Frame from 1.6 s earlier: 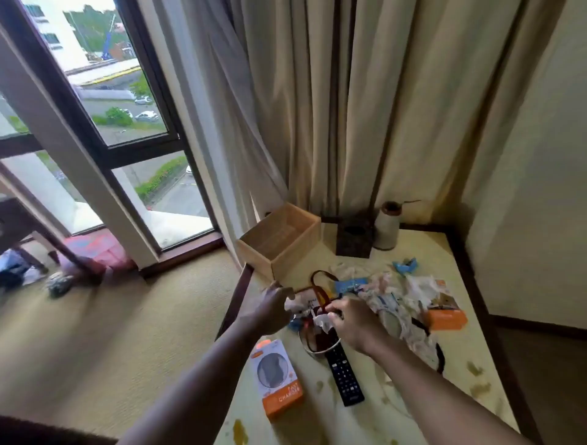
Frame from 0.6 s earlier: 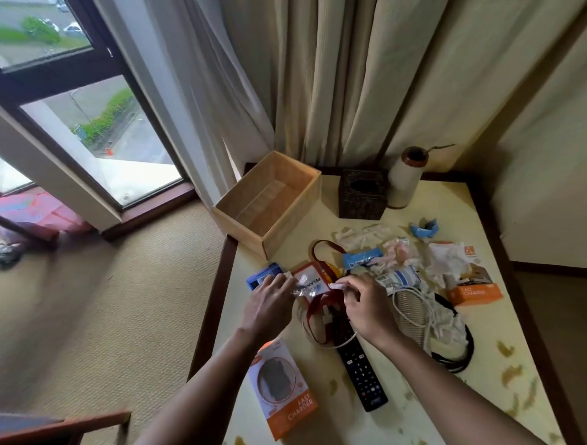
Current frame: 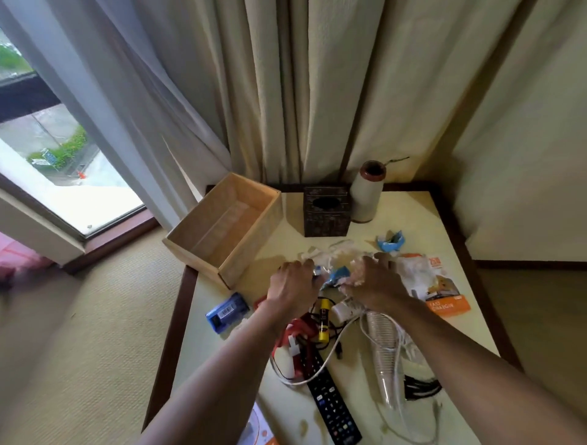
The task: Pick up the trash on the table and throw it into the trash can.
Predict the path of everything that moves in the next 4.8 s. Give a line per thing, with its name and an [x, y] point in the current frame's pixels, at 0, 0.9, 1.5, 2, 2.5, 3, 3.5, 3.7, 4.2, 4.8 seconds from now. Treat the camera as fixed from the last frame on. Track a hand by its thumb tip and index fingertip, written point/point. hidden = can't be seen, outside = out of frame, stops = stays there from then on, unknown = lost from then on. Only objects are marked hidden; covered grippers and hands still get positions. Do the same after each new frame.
crumpled tissue and blue foil wrapper: [328, 276] [325, 269] [257, 312] [253, 340] [252, 342] [286, 314] outside outside outside outside
blue and pink wrapper with tissue: [350, 273] [356, 259] [311, 272] [311, 264] [329, 279] [419, 343] outside outside outside outside
left hand: [323, 270]/[309, 271] [312, 277]/[315, 269] [258, 328]/[256, 298] [253, 365]/[243, 318] [241, 351]/[248, 340] [278, 320]/[276, 322] outside outside outside outside
right hand: [341, 287]/[361, 262] [361, 260]/[351, 256] [309, 281]/[304, 258] [317, 273]/[316, 257] [326, 286]/[331, 275] [407, 346]/[410, 326] outside outside outside outside

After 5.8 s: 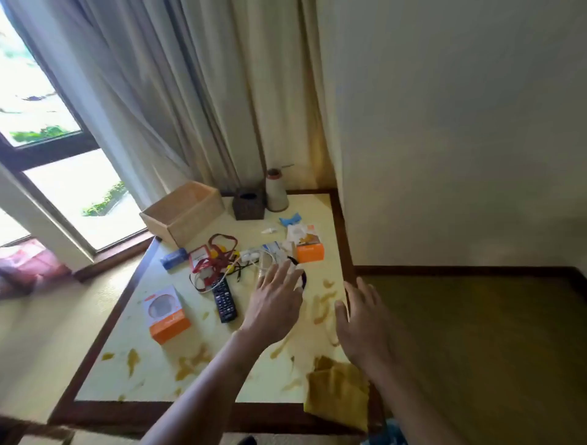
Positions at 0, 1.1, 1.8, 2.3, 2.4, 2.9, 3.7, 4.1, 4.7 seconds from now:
small torn blue wrapper: [290, 219] [290, 219] [290, 219] [290, 219] [290, 219] [291, 218] [287, 247] [283, 240] [280, 230]
crumpled white tissue: [297, 234] [297, 234] [285, 240] [287, 227] [289, 232] [289, 234] [292, 255] [293, 266] [320, 261]
orange and white box with yellow charger picture: [308, 245] [308, 245] [308, 245] [293, 240] [295, 241] [293, 239] [304, 243] stops
left hand: [300, 286]/[301, 266] [244, 258]/[246, 252] [257, 234]/[264, 215] [257, 222]/[265, 215] [265, 217]/[273, 210] [284, 220]/[285, 214] [287, 250]/[285, 242] [278, 241]/[278, 235] [284, 231]/[285, 231]
right hand: [340, 297]/[345, 277] [277, 274]/[274, 270] [277, 243]/[282, 231] [288, 220]/[285, 216] [290, 222]/[291, 213] [290, 222]/[290, 226] [288, 282]/[286, 272] [291, 269]/[284, 264] [315, 258]/[316, 248]

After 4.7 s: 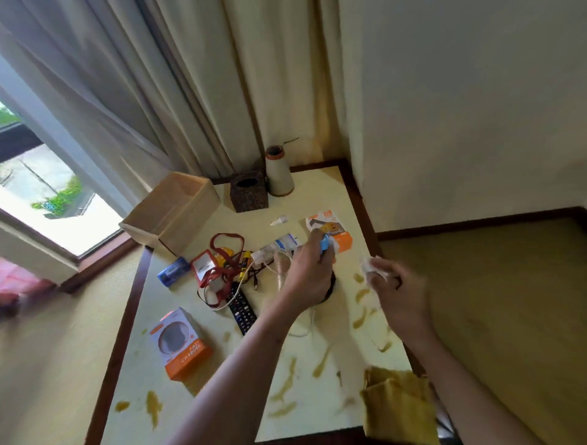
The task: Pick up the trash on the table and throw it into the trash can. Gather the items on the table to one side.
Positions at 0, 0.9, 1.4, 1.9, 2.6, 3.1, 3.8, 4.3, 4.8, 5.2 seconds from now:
small torn blue wrapper: [326, 243] [482, 440] [438, 424] hidden hidden hidden hidden hidden hidden hidden
crumpled white tissue: [374, 270] outside [450, 435] hidden hidden hidden hidden hidden hidden hidden
orange and white charger box with round window: [179, 343] [179, 343] [179, 343] [179, 343] [179, 343] [179, 343] [197, 311] [245, 222] [255, 219] [246, 221]
black remote control: [241, 310] [241, 310] [241, 310] [241, 310] [241, 310] [241, 310] [240, 301] [281, 233] [303, 210] [305, 208]
white charger cable: [280, 264] [280, 264] [280, 264] [280, 264] [280, 264] [280, 264] [280, 264] [284, 248] [309, 232] [304, 233]
left hand: [331, 243]/[332, 242] [486, 436]/[488, 443] [439, 430]/[433, 417] outside/[467, 422] [376, 391]/[371, 354] [209, 356]/[195, 307] [204, 327]/[190, 287] [254, 215]/[228, 200] [273, 216]/[246, 204] [260, 226]/[252, 208]
right hand: [373, 273]/[372, 258] outside [459, 442]/[453, 429] outside/[490, 432] [415, 382]/[403, 346] [239, 326]/[246, 310] [229, 316]/[245, 299] [273, 229]/[290, 230] [300, 208]/[307, 205] [309, 213]/[311, 208]

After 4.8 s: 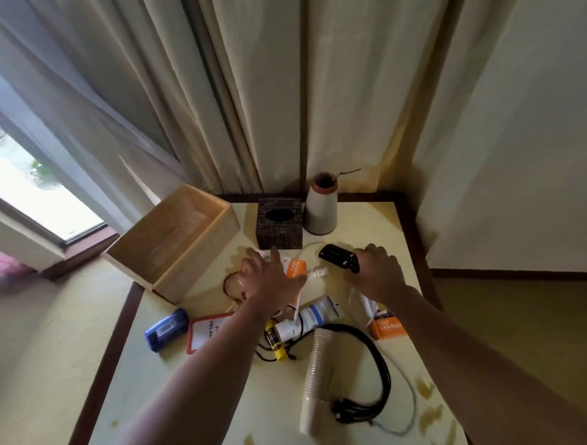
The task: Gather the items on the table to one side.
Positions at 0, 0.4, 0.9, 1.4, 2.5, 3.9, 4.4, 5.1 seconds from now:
stack of clear plastic cups: [317, 381] [317, 381] [325, 359] [319, 318] [316, 240] [314, 255] stops
thick coiled black cable: [360, 374] [360, 374] [357, 373] [361, 348] [340, 256] stops
white charger cable: [353, 298] [352, 309] [352, 309] [344, 294] [335, 250] [338, 253] stops
orange and white box with yellow charger picture: [383, 317] [383, 317] [383, 317] [383, 317] [383, 317] [395, 260] [393, 264] [393, 272]
blue soap box: [167, 329] [167, 329] [167, 329] [167, 329] [167, 329] [167, 329] [167, 329] [181, 326]
thin black cable: [280, 339] [280, 339] [280, 339] [280, 339] [280, 339] [296, 331] [316, 335] [316, 335]
left hand: [310, 274]/[272, 247] [295, 296]/[286, 266] [335, 379]/[313, 335] [328, 346]/[309, 300] [323, 256]/[314, 228] [352, 285]/[355, 276] [343, 294]/[348, 283] [178, 339]/[182, 307]
right hand: [348, 269]/[356, 262] [364, 283]/[367, 276] [385, 364]/[381, 361] [369, 328]/[369, 317] [360, 247]/[362, 243] [375, 266]/[401, 249] [381, 279]/[392, 257] [227, 354]/[201, 314]

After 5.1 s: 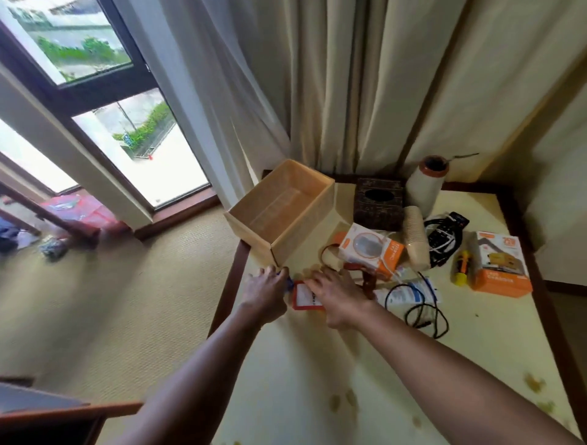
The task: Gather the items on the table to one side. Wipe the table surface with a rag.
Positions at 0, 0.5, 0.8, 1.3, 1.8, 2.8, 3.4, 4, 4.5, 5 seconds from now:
blue soap box: [285, 284] [284, 275] [336, 243] [378, 231] [371, 228] stops
red visitor badge with lanyard: [310, 295] [318, 271] [392, 219] [441, 214] [438, 227] [441, 230] stops
mustard yellow rag: hidden hidden hidden hidden hidden outside [530, 373] outside outside outside
left hand: [287, 294]/[290, 267] [288, 280]/[282, 257] [344, 248]/[338, 228] [385, 248]/[382, 220] [370, 254]/[375, 220] outside outside outside outside outside/[180, 425]
right hand: [328, 315]/[305, 276] [328, 296]/[316, 253] [376, 221]/[390, 198] [437, 224]/[454, 213] [440, 235]/[456, 217] outside [506, 373]/[513, 342] outside outside outside

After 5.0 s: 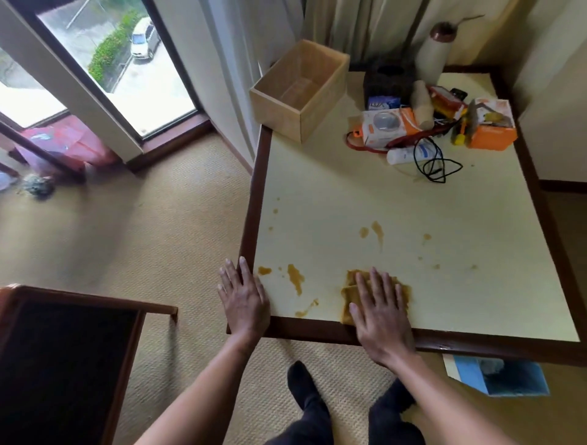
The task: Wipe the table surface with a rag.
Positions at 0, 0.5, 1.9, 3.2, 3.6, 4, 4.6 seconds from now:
mustard yellow rag: [375, 296] [286, 279] [270, 214] [324, 166] [351, 179] [427, 229] [424, 247]
left hand: [255, 277]/[240, 260] [230, 273]/[235, 268] [235, 260]/[242, 269] [323, 245]/[309, 221] stops
right hand: [354, 305]/[363, 276] [262, 292]/[273, 264] [253, 220]/[265, 199] [307, 171]/[309, 151] [336, 188]/[336, 168] [410, 239]/[412, 217] [404, 262]/[401, 236]

